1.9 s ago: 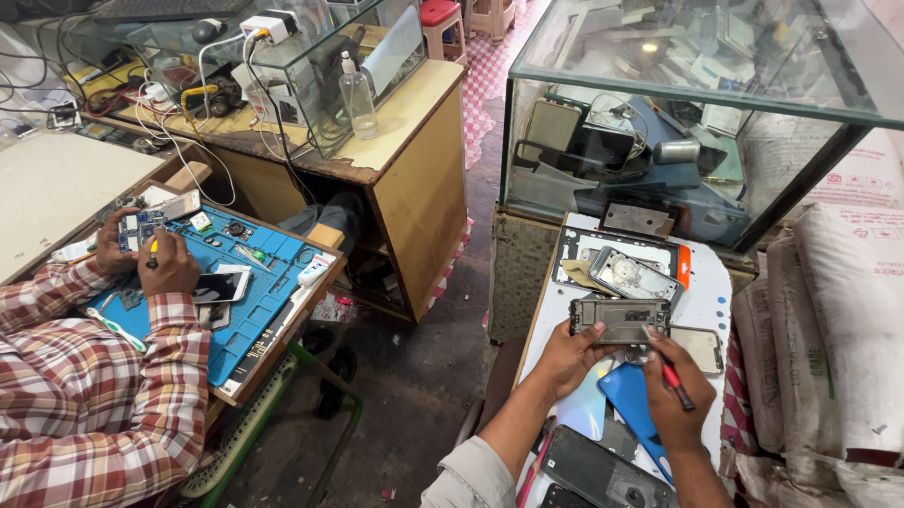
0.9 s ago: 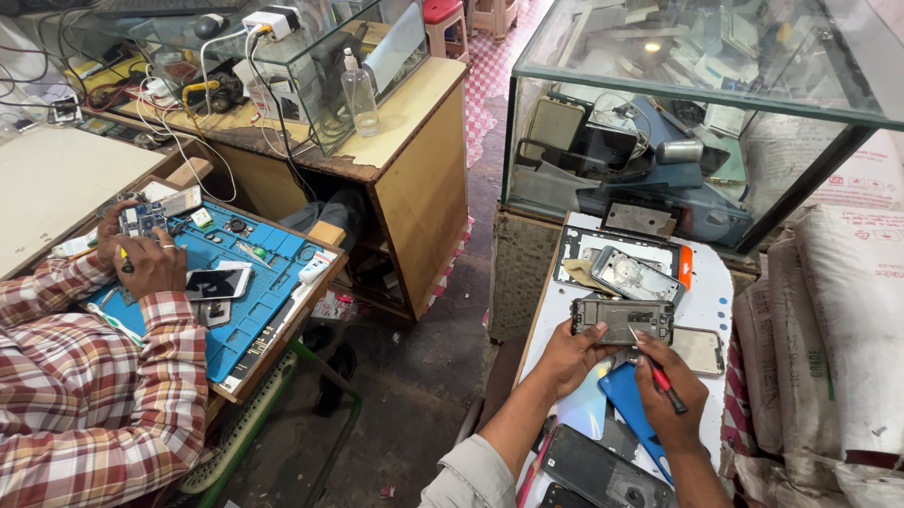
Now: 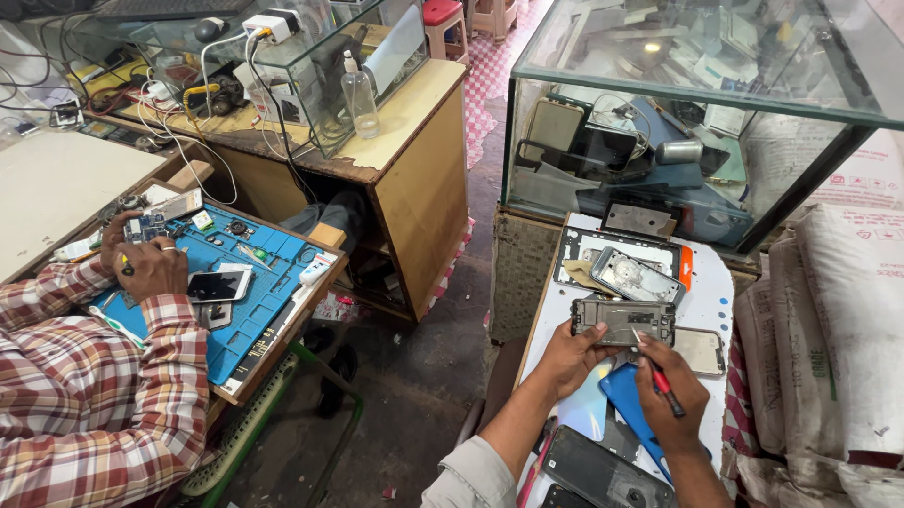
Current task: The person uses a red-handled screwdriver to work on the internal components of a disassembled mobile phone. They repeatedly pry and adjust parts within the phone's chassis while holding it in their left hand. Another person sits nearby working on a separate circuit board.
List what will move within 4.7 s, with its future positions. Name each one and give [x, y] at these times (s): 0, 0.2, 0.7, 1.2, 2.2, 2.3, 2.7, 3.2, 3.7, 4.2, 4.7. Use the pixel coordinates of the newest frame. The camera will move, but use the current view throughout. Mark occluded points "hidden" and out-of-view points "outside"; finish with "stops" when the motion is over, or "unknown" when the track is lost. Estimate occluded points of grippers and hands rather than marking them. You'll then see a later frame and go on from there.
red-handled screwdriver: [660, 381] [674, 380] [678, 376] [685, 377] [655, 381] [665, 378] [660, 382] [671, 380] [673, 376] [666, 381] [663, 380]

